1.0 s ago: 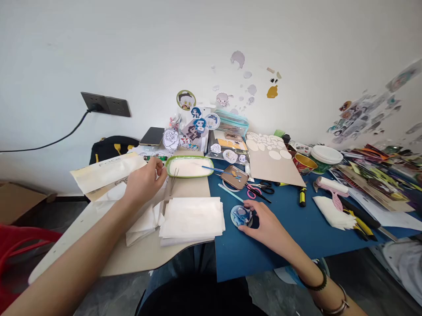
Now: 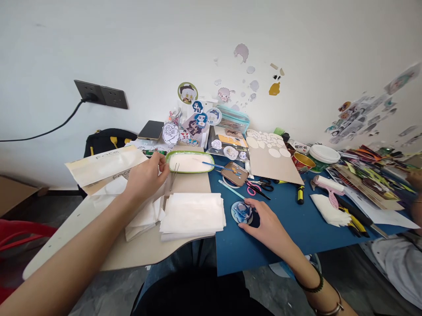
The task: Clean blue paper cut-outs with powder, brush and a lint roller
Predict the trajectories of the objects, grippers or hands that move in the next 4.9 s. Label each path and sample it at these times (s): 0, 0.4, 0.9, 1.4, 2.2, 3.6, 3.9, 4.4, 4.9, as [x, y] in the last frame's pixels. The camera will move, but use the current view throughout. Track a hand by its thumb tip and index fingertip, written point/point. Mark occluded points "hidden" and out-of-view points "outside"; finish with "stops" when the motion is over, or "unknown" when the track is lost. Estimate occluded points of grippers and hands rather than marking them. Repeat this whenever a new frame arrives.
blue character paper cut-out: [243, 212] [244, 211] [245, 210] [245, 210] [245, 208] [251, 178] [233, 153] [223, 163] [222, 164]
left hand: [166, 166]/[163, 164] [166, 166]/[163, 164] [166, 166]/[163, 164] [166, 166]/[163, 165] [166, 167]/[164, 165] [168, 163]/[165, 160] [205, 145]/[213, 150] [216, 155]/[229, 155] [214, 157]/[225, 154]
right hand: [242, 223]/[244, 200] [243, 221]/[245, 201] [245, 219]/[246, 200] [245, 220]/[246, 201] [246, 219]/[245, 198] [251, 185]/[252, 170] [234, 162]/[235, 146] [227, 173]/[223, 153] [229, 165]/[223, 156]

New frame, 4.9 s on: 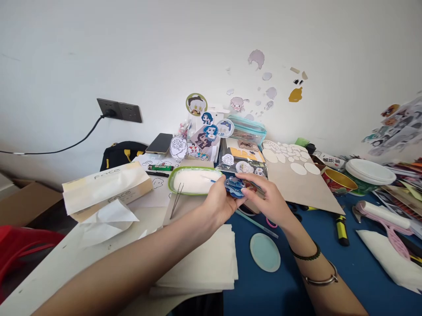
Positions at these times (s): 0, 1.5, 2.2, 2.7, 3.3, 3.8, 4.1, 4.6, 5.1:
blue character paper cut-out: [234, 187] [255, 180] [252, 180] [252, 184] [251, 187] [252, 189] [250, 190] stops
left hand: [225, 176]/[239, 173] [262, 164]/[263, 168] [262, 169]/[266, 175] [264, 168]/[269, 178] [265, 169]/[265, 177] [266, 172]/[260, 174] [258, 173]/[254, 178] [260, 164]/[253, 167] [224, 159]/[218, 164]
right hand: [243, 190]/[236, 177] [268, 182]/[259, 175] [265, 183]/[258, 179] [265, 186]/[259, 184] [268, 185]/[261, 184] [270, 183]/[263, 183] [269, 183]/[264, 183] [268, 183]/[266, 183] [285, 220]/[277, 218]

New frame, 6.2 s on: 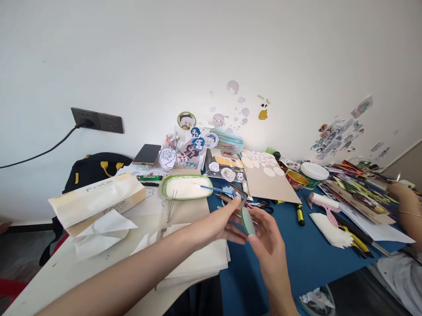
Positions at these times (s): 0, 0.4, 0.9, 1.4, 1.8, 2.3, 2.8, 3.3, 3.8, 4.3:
light blue paper disc: [249, 221] [237, 222] [253, 228] [259, 231] [261, 232] [271, 229] [271, 230] [269, 238] [263, 237] [263, 237]
green paper disc with flower pattern: [245, 220] [239, 224] [232, 228] [231, 226] [231, 221] [231, 218] [231, 219] [233, 225] [239, 228] [237, 217]
left hand: [241, 195]/[254, 219] [234, 195]/[254, 213] [228, 203]/[245, 222] [225, 198]/[243, 219] [223, 195]/[246, 215] [226, 192]/[249, 212] [226, 192]/[249, 213] [233, 194]/[253, 225] [239, 202]/[245, 221] [236, 206]/[232, 209]
right hand: [249, 231]/[253, 210] [232, 233]/[246, 207] [252, 235]/[259, 219] [266, 234]/[261, 222] [267, 235]/[264, 222] [293, 230]/[267, 212] [293, 231]/[268, 215] [288, 240]/[267, 218] [278, 238]/[264, 221] [276, 238]/[266, 222]

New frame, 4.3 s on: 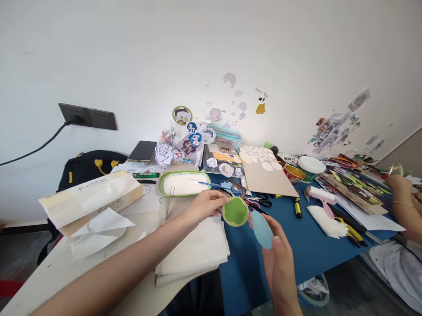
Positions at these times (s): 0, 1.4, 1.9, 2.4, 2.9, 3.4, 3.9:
light blue paper disc: [262, 230] [240, 156] [220, 151] [223, 148] [185, 159] [189, 159] [189, 159]
green paper disc with flower pattern: [235, 212] [201, 149] [201, 149] [201, 149] hidden hidden hidden
left hand: [234, 201]/[230, 204] [204, 154]/[201, 163] [186, 138]/[186, 150] [187, 141]/[186, 150] [175, 135]/[203, 145] [177, 134]/[209, 145] [175, 138]/[207, 146]
right hand: [274, 231]/[264, 216] [244, 151]/[239, 154] [223, 143]/[221, 145] [222, 141]/[223, 145] [184, 173]/[185, 146] [191, 171]/[186, 144] [194, 172]/[188, 170]

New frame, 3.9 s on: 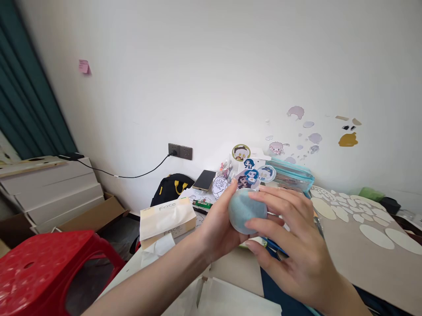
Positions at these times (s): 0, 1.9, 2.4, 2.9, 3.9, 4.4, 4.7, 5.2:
light blue paper disc: [247, 211] [229, 200] [260, 220] [277, 215] [271, 207] [271, 217] [273, 208] [275, 204]
left hand: [235, 180]/[271, 198] [213, 168]/[256, 189] [257, 189]/[305, 224] [229, 198]/[272, 194] [265, 202]/[258, 213] [274, 225]/[277, 225] [274, 224]/[279, 222] [274, 223]/[282, 214]
right hand: [252, 233]/[245, 227] [272, 274]/[268, 300] [308, 217]/[300, 231] [290, 208]/[288, 223] [292, 202]/[293, 212] [277, 207]/[286, 237] [279, 201]/[288, 228] [285, 198]/[288, 214]

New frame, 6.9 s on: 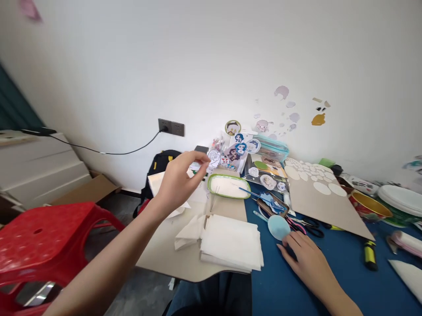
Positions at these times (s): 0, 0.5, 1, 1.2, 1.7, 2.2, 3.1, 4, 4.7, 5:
white tissue sheet: [157, 183] [175, 178] [165, 167] [165, 149] [220, 196] [216, 254] [226, 245] [236, 268] [233, 241] [230, 236]
left hand: [205, 164]/[208, 163] [172, 189]/[171, 187] [172, 148]/[167, 147] [164, 127]/[163, 128] [261, 192]/[233, 216] [238, 219]/[228, 226] unknown
right hand: [280, 243]/[283, 247] [295, 256]/[297, 263] [299, 256]/[297, 263] [297, 253]/[298, 264] [299, 272]/[284, 249] outside/[256, 280] [285, 272]/[261, 251] [295, 274]/[275, 285] [259, 244]/[251, 240] [256, 234]/[246, 229]

